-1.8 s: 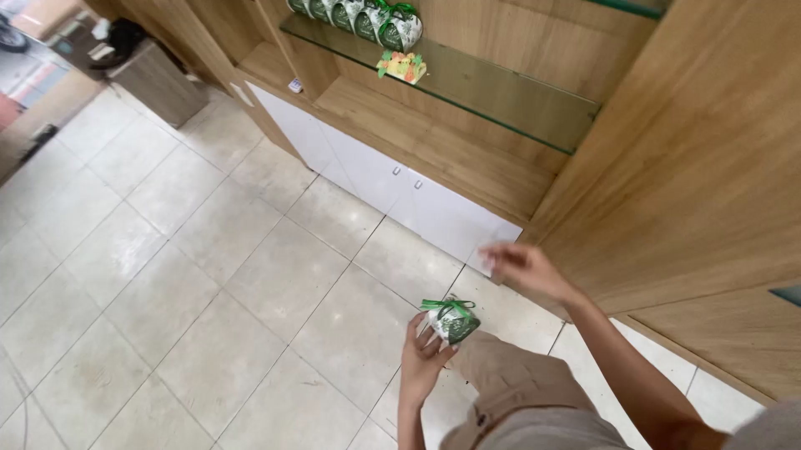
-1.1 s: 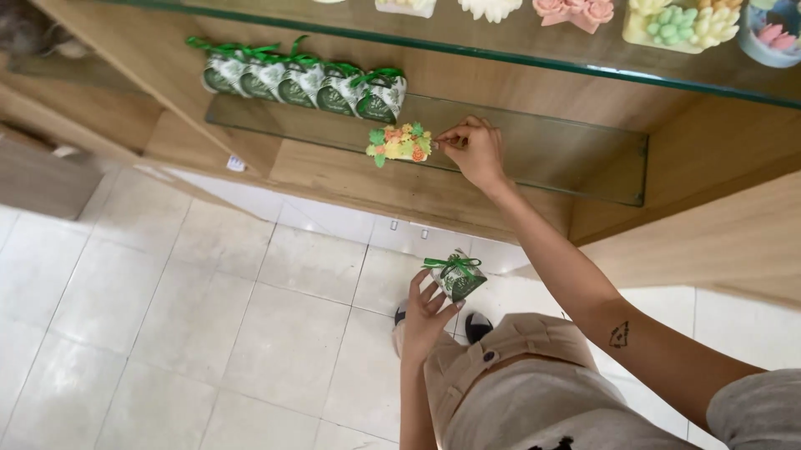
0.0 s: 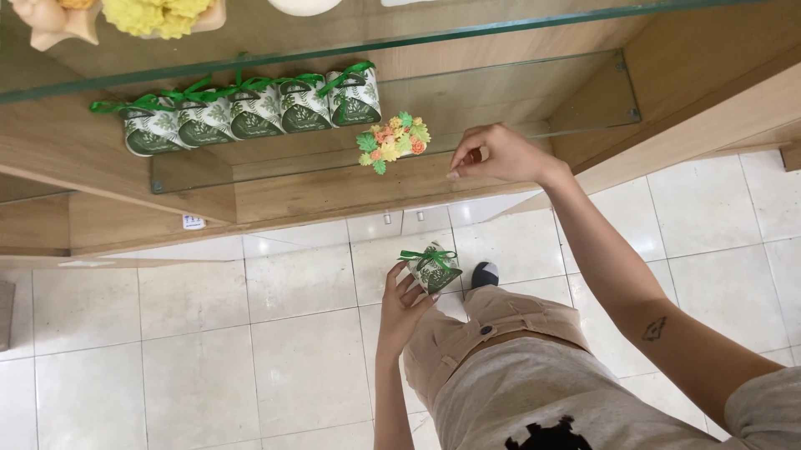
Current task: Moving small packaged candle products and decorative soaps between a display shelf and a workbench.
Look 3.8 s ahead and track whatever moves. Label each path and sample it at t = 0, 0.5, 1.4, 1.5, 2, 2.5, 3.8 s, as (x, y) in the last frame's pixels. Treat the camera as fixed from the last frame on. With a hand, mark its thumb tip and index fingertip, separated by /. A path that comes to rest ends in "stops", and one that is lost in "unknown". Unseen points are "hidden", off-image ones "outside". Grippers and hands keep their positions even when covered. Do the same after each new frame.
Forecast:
green and white gift box with ribbon: (434, 269) (435, 269) (442, 268) (441, 268) (440, 269) (447, 264) (595, 48)
left hand: (435, 298)/(407, 260) (438, 299)/(406, 262) (445, 296)/(414, 261) (445, 297)/(413, 262) (443, 298)/(412, 263) (451, 293)/(418, 255) (589, 77)/(568, 35)
right hand: (455, 175)/(457, 171) (412, 168)/(404, 96) (411, 170)/(407, 99) (411, 170)/(406, 99) (414, 163)/(406, 98) (436, 170)/(436, 94) (597, 100)/(625, 69)

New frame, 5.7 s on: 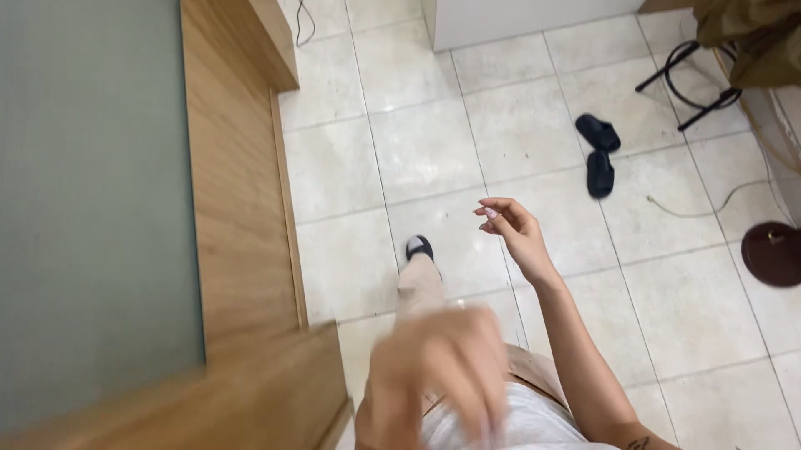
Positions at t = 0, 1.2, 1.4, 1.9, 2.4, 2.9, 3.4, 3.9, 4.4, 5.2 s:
left hand: (426, 362)/(458, 323) outside outside outside outside outside outside outside outside outside
right hand: (489, 212)/(481, 203) outside outside outside outside outside outside outside outside outside

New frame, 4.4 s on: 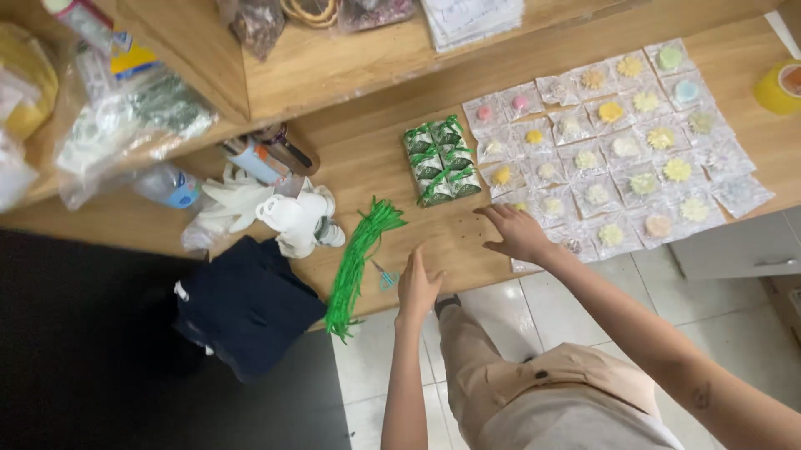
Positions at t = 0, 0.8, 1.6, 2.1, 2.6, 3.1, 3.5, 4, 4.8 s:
green and white gift box with ribbon: (434, 191) (430, 184) (578, 311) outside outside outside outside outside hidden
left hand: (445, 276)/(424, 246) (432, 198)/(422, 172) (562, 315)/(573, 280) outside outside outside outside outside unknown
right hand: (487, 250)/(478, 213) (442, 177)/(439, 169) (588, 348)/(604, 294) outside outside outside outside outside unknown

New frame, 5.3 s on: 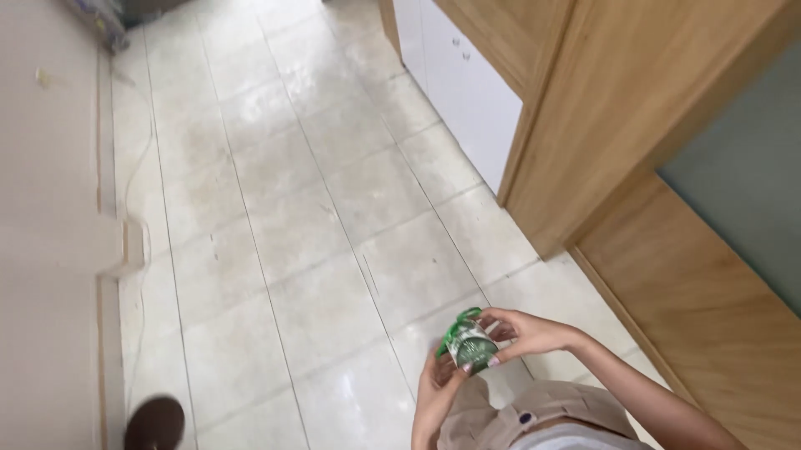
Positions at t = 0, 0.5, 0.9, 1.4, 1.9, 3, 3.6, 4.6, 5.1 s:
green and white gift box with ribbon: (472, 346) (415, 148) (418, 10) outside outside outside hidden hidden hidden
left hand: (463, 363)/(444, 333) (413, 174)/(405, 147) (418, 42)/(407, 24) outside outside outside (631, 177)/(658, 174) outside unknown
right hand: (491, 359)/(468, 318) (429, 171)/(429, 141) (431, 35)/(435, 13) outside outside (579, 16)/(592, 23) (530, 356)/(538, 380) outside unknown

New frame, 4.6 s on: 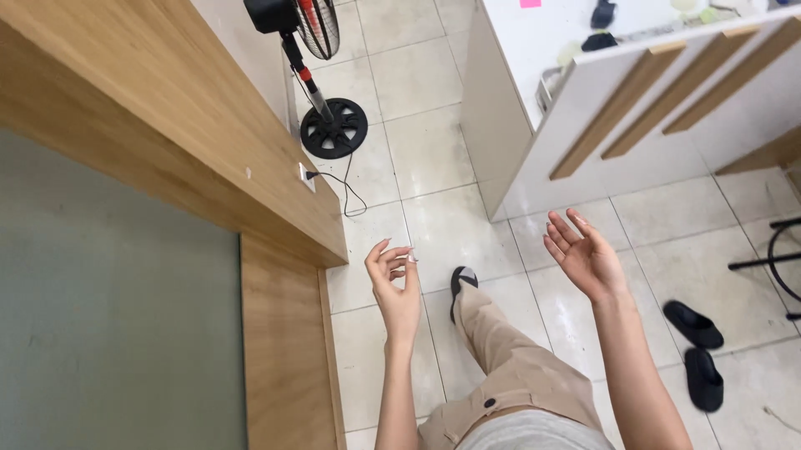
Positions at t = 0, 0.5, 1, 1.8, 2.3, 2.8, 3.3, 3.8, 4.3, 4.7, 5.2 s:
left hand: (409, 257)/(387, 238) (371, 67)/(353, 59) outside outside outside outside outside outside outside outside outside
right hand: (580, 219)/(569, 212) (460, 16)/(452, 20) outside outside outside outside outside outside outside outside outside

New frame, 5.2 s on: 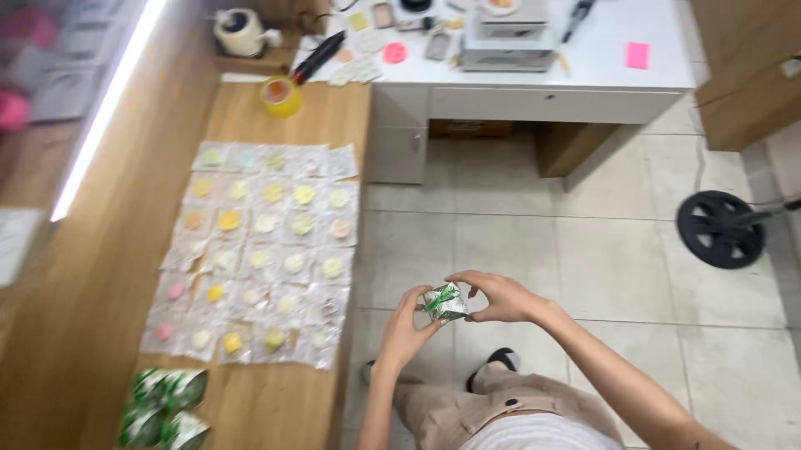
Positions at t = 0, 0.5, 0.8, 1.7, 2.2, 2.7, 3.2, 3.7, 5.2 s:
green and white gift box with ribbon: (444, 301) (715, 248) (799, 191) outside outside outside outside outside outside
left hand: (443, 322)/(429, 287) (718, 259)/(707, 214) (799, 196)/(794, 160) outside outside outside outside outside outside
right hand: (474, 322)/(448, 280) (748, 271)/(739, 228) outside outside outside outside outside outside outside

